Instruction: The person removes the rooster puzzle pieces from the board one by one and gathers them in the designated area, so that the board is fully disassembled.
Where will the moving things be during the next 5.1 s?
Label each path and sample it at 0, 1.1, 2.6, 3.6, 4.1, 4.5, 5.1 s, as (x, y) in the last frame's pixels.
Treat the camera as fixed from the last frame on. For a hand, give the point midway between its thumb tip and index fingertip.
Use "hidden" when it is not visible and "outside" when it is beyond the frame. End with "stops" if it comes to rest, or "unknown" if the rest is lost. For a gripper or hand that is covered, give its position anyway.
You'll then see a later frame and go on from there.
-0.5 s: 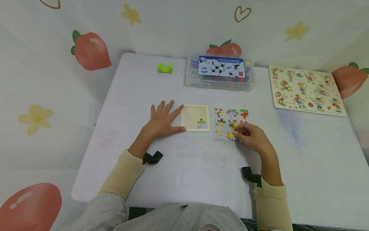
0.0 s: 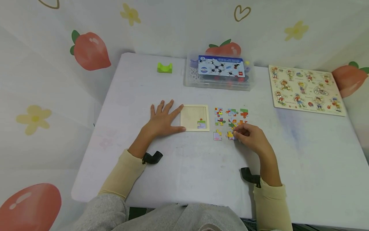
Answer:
green and purple corner jigsaw piece: (202, 124) (202, 124) (201, 124) (198, 124) (203, 126) (212, 126) (230, 129)
right hand: (235, 134) (234, 134) (201, 128) (201, 125) (204, 126) (214, 126) (233, 128)

